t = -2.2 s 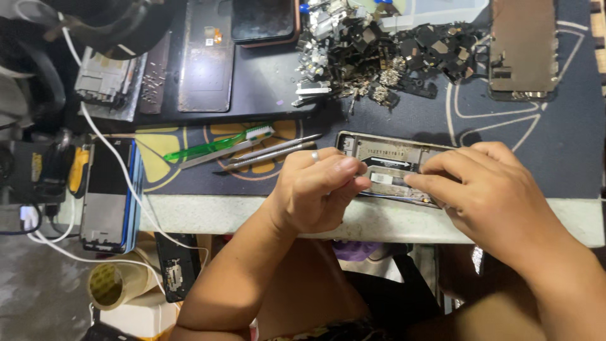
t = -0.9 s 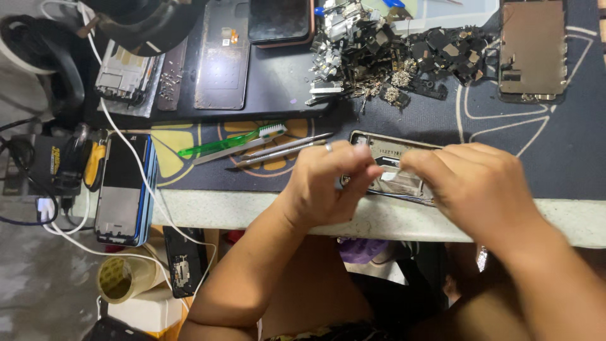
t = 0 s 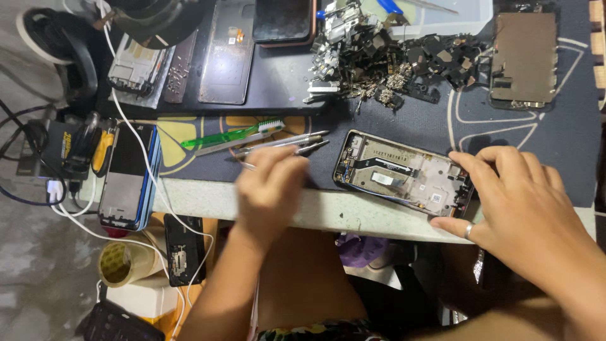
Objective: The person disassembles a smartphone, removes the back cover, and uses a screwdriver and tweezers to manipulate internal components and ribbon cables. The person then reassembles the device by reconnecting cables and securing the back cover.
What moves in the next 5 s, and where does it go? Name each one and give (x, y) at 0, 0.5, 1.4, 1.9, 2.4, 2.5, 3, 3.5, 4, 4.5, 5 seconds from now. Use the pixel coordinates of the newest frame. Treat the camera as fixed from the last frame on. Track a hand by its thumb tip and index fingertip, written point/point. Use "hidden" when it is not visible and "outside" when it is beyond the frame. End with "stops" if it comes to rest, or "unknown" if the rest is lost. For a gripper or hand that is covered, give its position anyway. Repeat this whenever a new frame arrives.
opened smartphone chassis: (404, 176) (410, 176) (426, 182) (425, 172) (377, 126) (370, 121) (346, 103) (353, 106) (397, 170) (382, 143) (412, 180)
phone display panel with orange flex cable: hidden hidden hidden (441, 216) (425, 187) (426, 187) (439, 197) (510, 191) (486, 181) (528, 87) (485, 116)
left hand: (305, 165)/(304, 161) (393, 191)/(382, 171) (390, 209)/(381, 133) (390, 209)/(364, 128) (360, 211)/(336, 122) (353, 206)/(336, 127) (325, 192)/(329, 137) (346, 196)/(337, 134) (371, 238)/(356, 165) (369, 219)/(331, 138) (385, 208)/(375, 147)
right hand: (441, 226)/(462, 154) (441, 222)/(465, 151) (459, 227)/(482, 137) (454, 238)/(495, 134) (457, 233)/(466, 148) (458, 234)/(469, 151) (500, 234)/(538, 159) (542, 197)/(558, 147) (530, 208)/(547, 156) (540, 176)/(559, 138) (553, 168)/outside

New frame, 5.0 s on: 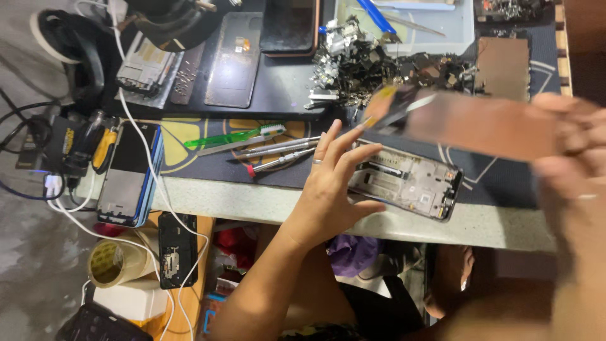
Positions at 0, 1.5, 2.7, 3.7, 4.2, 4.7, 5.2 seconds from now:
phone display panel with orange flex cable: (469, 123) (370, 120) (368, 138) (430, 228) (420, 309) (442, 293) (443, 252)
left hand: (379, 207)/(371, 148) (319, 167)/(296, 122) (315, 171)/(306, 150) (370, 273)/(376, 259) (413, 332)/(411, 315) (422, 292)/(421, 283) (377, 259)/(378, 238)
right hand: (528, 170)/(571, 134) (433, 123)/(438, 95) (439, 120)/(431, 104) (453, 159)/(455, 159) (450, 313)/(463, 303) (475, 309)/(423, 275) (469, 255)/(452, 236)

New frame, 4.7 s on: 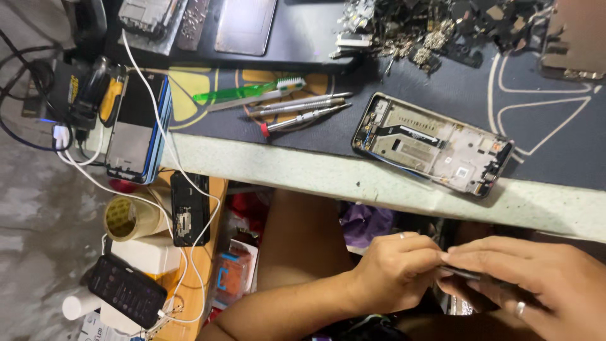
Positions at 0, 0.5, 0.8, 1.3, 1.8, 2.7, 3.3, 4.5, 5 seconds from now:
phone display panel with orange flex cable: (469, 274) (478, 230) (368, 220) (343, 208) (291, 191) (117, 191) (108, 185) (242, 4) (242, 0)
left hand: (446, 271)/(447, 262) (401, 234)/(406, 210) (323, 234)/(320, 196) (300, 236)/(298, 191) (233, 211)/(231, 190) (75, 216)/(57, 213) (76, 226)/(57, 223) (244, 63)/(256, 27) (386, 169)/(380, 121)
right hand: (503, 293)/(448, 253) (506, 236)/(488, 214) (389, 225)/(383, 202) (366, 198)/(356, 169) (361, 200)/(354, 154) (403, 156)/(402, 139) (422, 147)/(416, 131) (529, 87)/(532, 77) (466, 189)/(489, 123)

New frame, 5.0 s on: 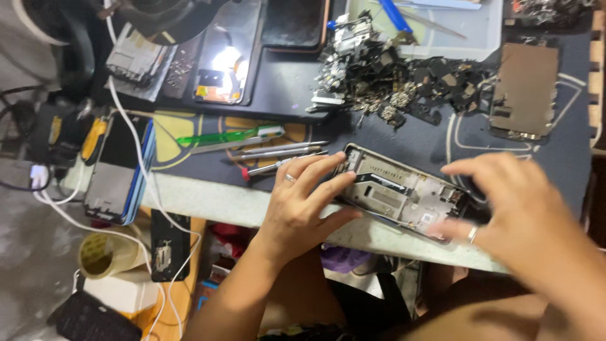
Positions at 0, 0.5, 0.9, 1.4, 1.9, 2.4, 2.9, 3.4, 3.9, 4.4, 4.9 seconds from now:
opened smartphone chassis: (401, 192) (405, 195) (413, 197) (412, 196) (410, 192) (406, 188) (406, 187) (411, 176) (393, 236) (395, 232) (394, 230)
left hand: (358, 214)/(351, 173) (364, 214)/(349, 158) (365, 217)/(346, 161) (353, 212)/(350, 164) (348, 213)/(348, 175) (347, 212)/(345, 178) (347, 211)/(346, 177) (327, 203)/(322, 191) (368, 295)/(374, 287) (360, 245)/(355, 222) (342, 237)/(353, 222)
right hand: (431, 231)/(449, 172) (447, 248)/(447, 157) (458, 248)/(503, 140) (460, 247)/(503, 136) (460, 240)/(481, 134) (461, 235)/(478, 131) (460, 232)/(475, 130) (494, 194)/(530, 101) (429, 145)/(383, 139) (423, 154)/(381, 151) (423, 152)/(380, 149)

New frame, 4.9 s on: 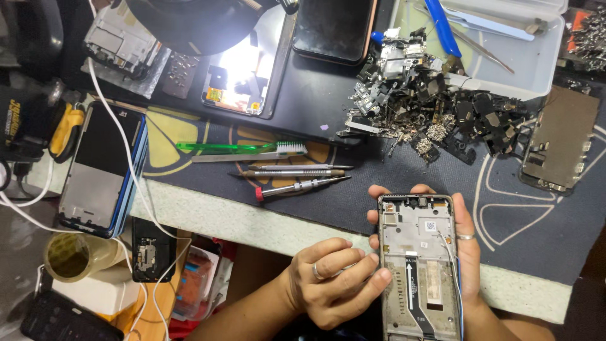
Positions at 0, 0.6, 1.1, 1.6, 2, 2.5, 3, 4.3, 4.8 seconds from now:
opened smartphone chassis: (420, 275) (419, 275) (421, 278) (423, 280) (422, 277) (418, 269) (487, 238) (438, 221) (427, 239)
left hand: (369, 281)/(387, 272) (381, 286)/(385, 269) (384, 289)/(384, 268) (387, 285)/(385, 271) (387, 274)/(388, 264) (380, 266)/(392, 260) (416, 336)/(412, 255) (325, 212)/(328, 212) (326, 201)/(326, 190)
right hand: (458, 195)/(417, 190) (453, 195)/(413, 190) (455, 196)/(417, 193) (455, 196)/(418, 193) (459, 194)/(420, 189) (464, 190)/(417, 181) (599, 232)/(546, 195) (417, 257)/(439, 206) (410, 272)/(439, 214)

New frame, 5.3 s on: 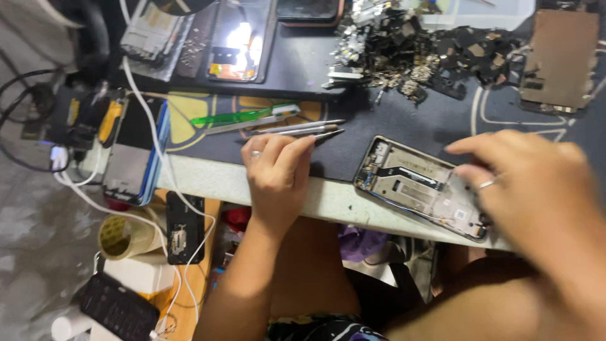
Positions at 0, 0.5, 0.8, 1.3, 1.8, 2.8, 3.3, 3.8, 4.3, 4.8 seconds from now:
opened smartphone chassis: (424, 188) (424, 188) (426, 189) (423, 185) (418, 181) (425, 184) (426, 184) (420, 179) stops
left hand: (311, 147)/(310, 139) (360, 198)/(353, 157) (363, 196)/(365, 160) (365, 199)/(361, 165) (370, 199)/(370, 154) (373, 200)/(376, 144) (373, 200)/(380, 145) (372, 200)/(381, 146) (371, 202)/(382, 144) (372, 199)/(381, 141)
right hand: (459, 175)/(461, 152) (457, 195)/(468, 194) (448, 185)/(456, 186) (432, 178)/(447, 175) (446, 189)/(451, 162) (451, 193)/(439, 175) (444, 180)/(443, 186) (418, 180)/(437, 186) (419, 177)/(427, 163) (429, 179)/(430, 156)

